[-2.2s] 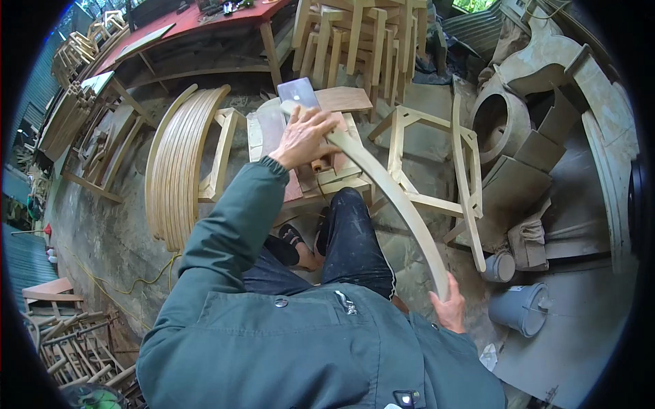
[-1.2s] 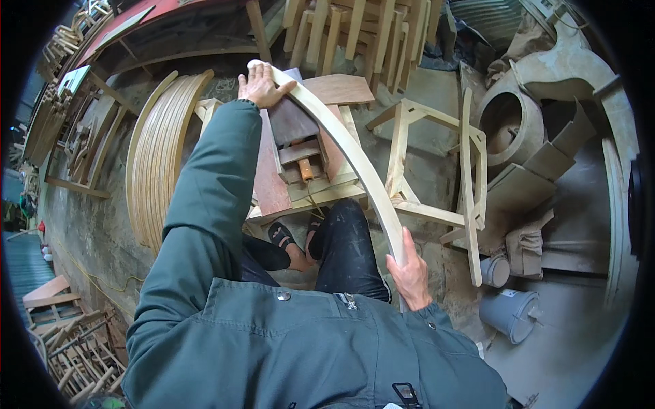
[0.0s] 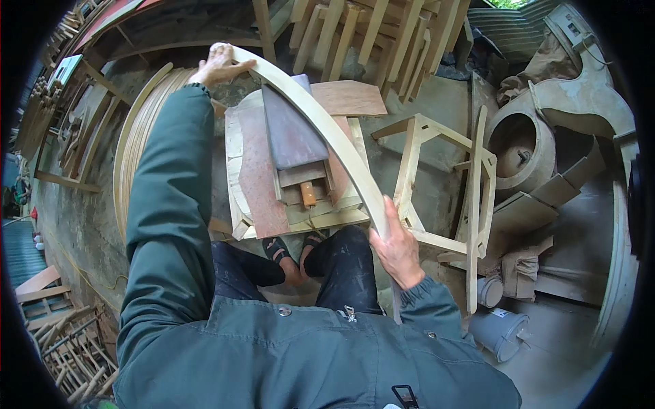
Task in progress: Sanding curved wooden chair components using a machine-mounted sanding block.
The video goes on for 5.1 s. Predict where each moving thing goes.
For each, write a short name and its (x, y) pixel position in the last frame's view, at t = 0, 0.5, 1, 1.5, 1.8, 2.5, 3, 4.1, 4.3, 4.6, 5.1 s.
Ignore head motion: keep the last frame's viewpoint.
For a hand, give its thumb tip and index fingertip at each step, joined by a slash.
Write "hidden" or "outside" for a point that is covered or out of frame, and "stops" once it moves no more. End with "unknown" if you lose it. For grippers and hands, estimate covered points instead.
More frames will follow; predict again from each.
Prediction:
curved wooden chair slat: (336, 138) (347, 170) (379, 241) (351, 268) (340, 224) (342, 224) (385, 264) (374, 231) (362, 184) (318, 113) (322, 149)
left hand: (255, 65)/(228, 47) (294, 104)/(258, 75) (350, 167)/(314, 126) (335, 174)/(309, 137) (326, 122)/(304, 91) (336, 129)/(316, 94) (346, 226)/(365, 203) (327, 198)/(339, 166) (311, 231)/(302, 197) (272, 271)/(256, 249) (301, 279)/(294, 257)
right hand: (374, 234)/(389, 197) (389, 289)/(409, 257) (411, 334)/(420, 316) (406, 337)/(399, 320) (396, 311)/(389, 285) (391, 310)/(395, 278) (443, 345)/(445, 320) (454, 336)/(461, 310) (431, 281)/(438, 248) (372, 190)/(379, 153) (389, 244)/(389, 208)

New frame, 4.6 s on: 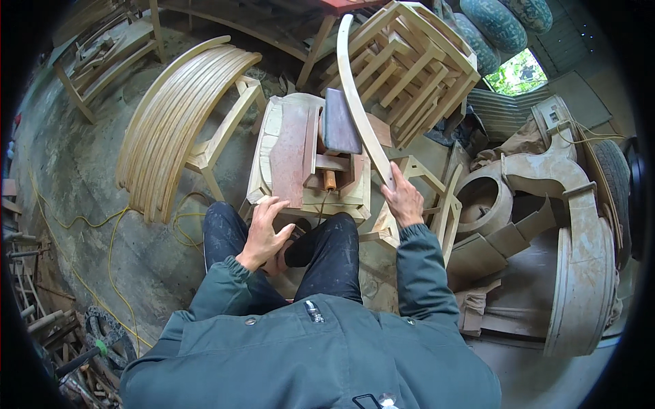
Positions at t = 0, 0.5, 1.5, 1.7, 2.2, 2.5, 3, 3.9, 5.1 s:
curved wooden chair slat: (363, 123) (359, 146) (351, 129) (349, 111) (389, 190) (384, 165) (359, 115) (393, 193) (456, 207)
left hand: (292, 227)/(288, 202) (317, 238)/(317, 219) (332, 213)/(330, 203) (315, 219)/(315, 212) (326, 241)/(327, 235) (325, 241)/(327, 236) (302, 237)/(303, 230) (402, 167)/(392, 160) (403, 140)/(405, 132)
right hand: (383, 186)/(394, 162) (386, 230)/(394, 200) (358, 204)/(370, 185) (350, 177)/(365, 157) (389, 313)/(388, 305) (390, 269)/(386, 271) (354, 177)/(357, 181) (376, 298)/(379, 291) (423, 339)/(446, 320)

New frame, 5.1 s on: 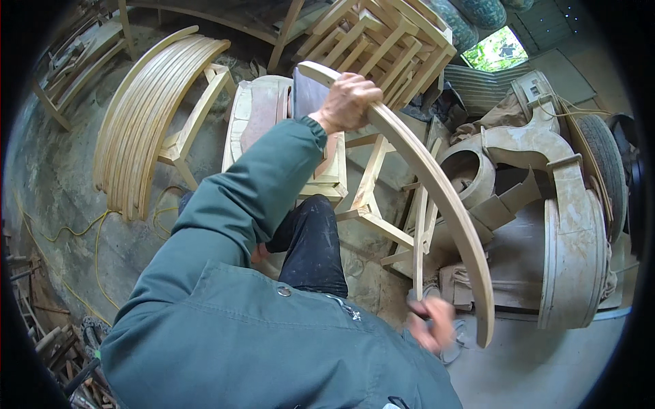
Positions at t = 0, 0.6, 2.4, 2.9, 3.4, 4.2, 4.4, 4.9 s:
curved wooden chair slat: (435, 179) (388, 189) (357, 69) (416, 149) (362, 222) (383, 202) (409, 214) (425, 168)
left hand: (376, 113)/(377, 104) (359, 131)/(360, 123) (363, 73)/(358, 74) (374, 156)/(362, 131) (357, 171)/(357, 153) (365, 155)/(350, 132) (357, 160)/(359, 148) (354, 127)/(358, 114)
right hand: (410, 316)/(432, 295) (406, 252)/(413, 230) unknown

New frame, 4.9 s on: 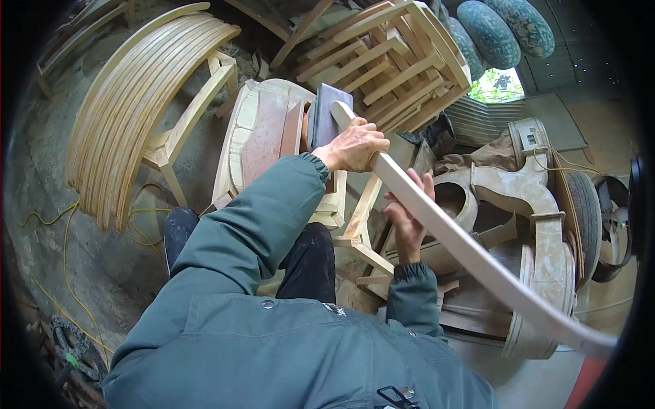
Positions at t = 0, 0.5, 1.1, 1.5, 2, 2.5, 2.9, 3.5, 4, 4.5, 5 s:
curved wooden chair slat: (440, 225) (450, 225) (443, 65) (413, 50) (394, 70) (392, 69) (419, 95) (448, 154) (476, 238) (454, 261) (394, 282)
left hand: (372, 164)/(380, 153) (380, 174)/(386, 159) (389, 124)/(391, 114) (384, 114)/(367, 96) (370, 144)/(360, 101) (380, 128)/(372, 80) (364, 180)/(357, 131) (370, 233)/(369, 205) (401, 267)/(397, 238) (353, 284)/(343, 250) (342, 214)/(364, 188)
right hand: (389, 206)/(414, 179) (418, 195)/(422, 180) (428, 56)/(431, 55) (398, 44)/(394, 47) (377, 75)/(377, 79) (389, 61)/(386, 66) (398, 104)/(396, 104) (426, 177)/(420, 165) (530, 218)/(523, 206) (515, 289)/(562, 283) (439, 354)/(450, 332)

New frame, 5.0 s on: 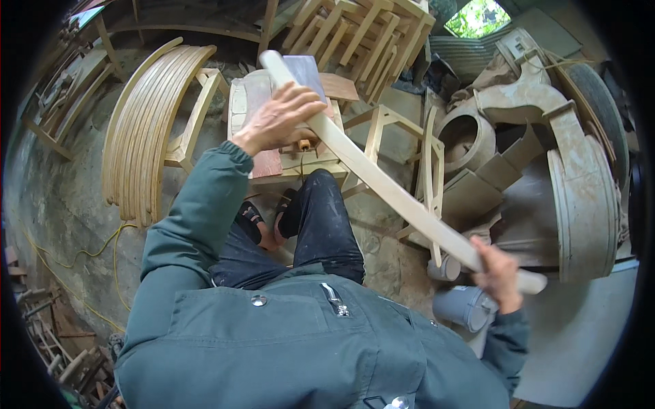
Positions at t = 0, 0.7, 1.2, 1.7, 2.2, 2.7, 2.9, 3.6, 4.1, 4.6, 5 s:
curved wooden chair slat: (384, 186) (334, 101) (318, 87) (338, 185) (346, 179) (355, 194) (348, 177) (320, 111) (299, 79) (297, 64) (316, 108)
left hand: (316, 138)/(322, 109) (278, 178)/(272, 162) (274, 189)/(272, 176) (349, 186)/(348, 189) (342, 142)/(319, 117) (350, 144)/(337, 114) (337, 119)/(324, 94) (310, 61)/(303, 43) (291, 33)/(283, 12) (294, 37)/(289, 18) (311, 80)/(304, 57)
right hand: (475, 273)/(475, 238) (362, 149)/(370, 125) (352, 150)/(357, 120) (394, 280)/(396, 246) (422, 301)/(423, 264) (423, 333)/(426, 306) (415, 320)/(418, 286) (370, 229)/(372, 195) (332, 173)/(335, 140) (315, 138)/(320, 108) (354, 220)/(357, 185)

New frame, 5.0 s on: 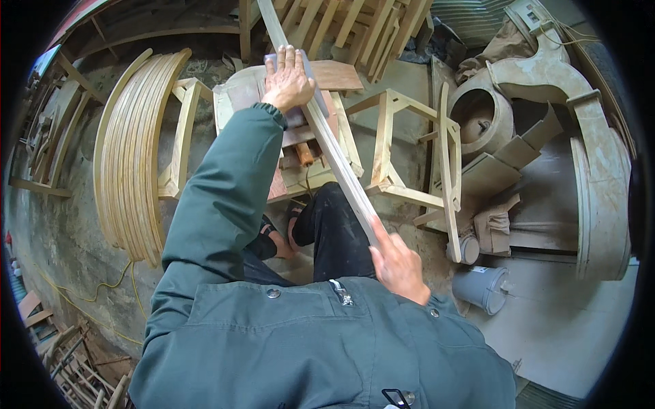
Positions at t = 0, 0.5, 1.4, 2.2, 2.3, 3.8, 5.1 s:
curved wooden chair slat: (317, 121) (359, 190) (308, 84) (289, 61) (291, 66) (347, 113) (378, 162)
left hand: (306, 79)/(293, 51) (353, 155)/(337, 120) (298, 45)/(288, 20) (301, 65)/(289, 33) (302, 66)/(290, 33) (300, 15)/(306, 30) (370, 179)/(355, 165)
right hand: (373, 253)/(375, 217) (430, 337)/(433, 308) (354, 201)/(354, 165) (327, 155)/(324, 130) (331, 166)/(329, 140) (376, 261)/(386, 217) (413, 317)/(429, 284)

